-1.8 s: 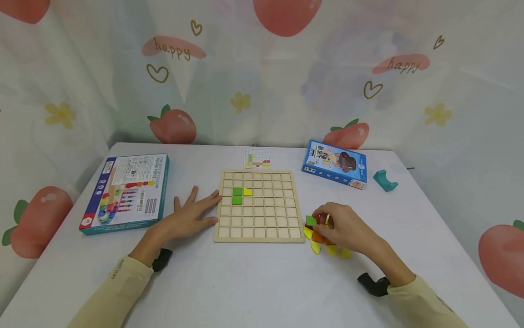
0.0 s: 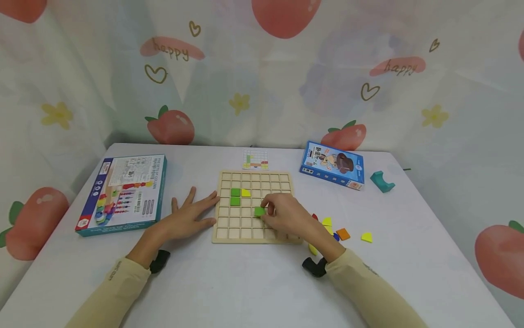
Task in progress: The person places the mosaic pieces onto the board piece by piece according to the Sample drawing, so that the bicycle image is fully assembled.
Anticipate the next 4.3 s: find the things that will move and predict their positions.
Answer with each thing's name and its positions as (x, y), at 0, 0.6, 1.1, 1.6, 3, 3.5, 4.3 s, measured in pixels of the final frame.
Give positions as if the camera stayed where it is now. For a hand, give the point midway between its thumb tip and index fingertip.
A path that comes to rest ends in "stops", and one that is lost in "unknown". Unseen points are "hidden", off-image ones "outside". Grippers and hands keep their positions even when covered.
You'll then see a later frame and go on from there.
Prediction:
green square mosaic tile: (260, 211) (246, 210) (238, 210) stops
right hand: (271, 213) (257, 212) (249, 211) (246, 211) (245, 212) (260, 209) (294, 216)

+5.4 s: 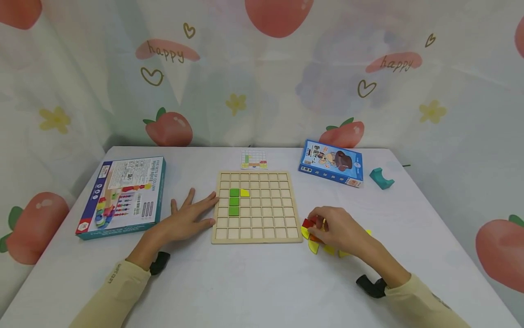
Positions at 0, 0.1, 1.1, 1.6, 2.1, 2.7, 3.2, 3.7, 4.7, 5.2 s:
yellow quarter-circle mosaic tile: (305, 232) (305, 232) (305, 232) (305, 232) (305, 231) (305, 227) (305, 229) (304, 228) (306, 226) (298, 223)

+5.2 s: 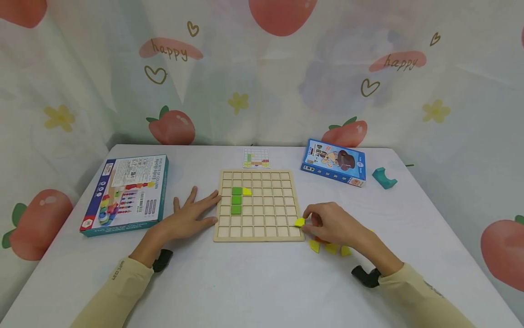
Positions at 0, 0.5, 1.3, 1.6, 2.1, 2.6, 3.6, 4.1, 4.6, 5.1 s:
yellow quarter-circle mosaic tile: (300, 222) (283, 220) (262, 217) (253, 216) (239, 217) (229, 219) (224, 221) stops
right hand: (311, 225) (296, 223) (274, 219) (265, 218) (250, 219) (241, 221) stops

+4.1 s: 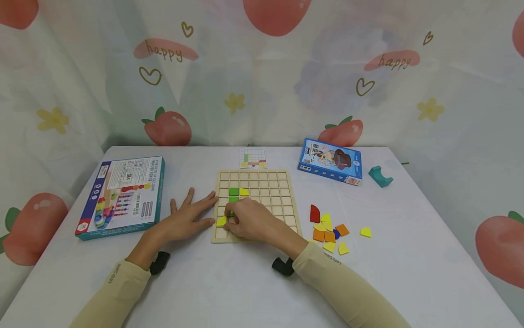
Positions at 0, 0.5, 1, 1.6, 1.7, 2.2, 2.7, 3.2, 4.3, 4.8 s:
right hand: (234, 223) (234, 222) (237, 221) (265, 218) (271, 218) (300, 218) (322, 216) (335, 215) (331, 217) (330, 217)

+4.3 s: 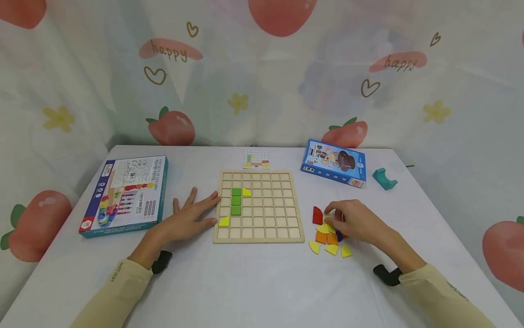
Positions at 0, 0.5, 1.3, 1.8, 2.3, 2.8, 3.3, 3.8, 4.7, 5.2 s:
yellow quarter-circle mosaic tile: (327, 219) (327, 219) (330, 216) (331, 216) (332, 217) (332, 217) (332, 214) (329, 212) (306, 213) (292, 215)
right hand: (334, 219) (333, 219) (338, 214) (339, 216) (338, 220) (337, 220) (337, 217) (333, 214) (312, 215) (299, 217)

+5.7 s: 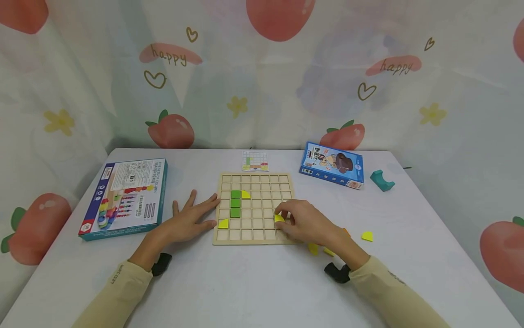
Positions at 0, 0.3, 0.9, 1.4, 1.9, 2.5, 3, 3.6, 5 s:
yellow quarter-circle mosaic tile: (279, 219) (271, 219) (255, 220) (243, 222) (236, 223) stops
right hand: (284, 221) (277, 221) (261, 222) (248, 224) (242, 225) stops

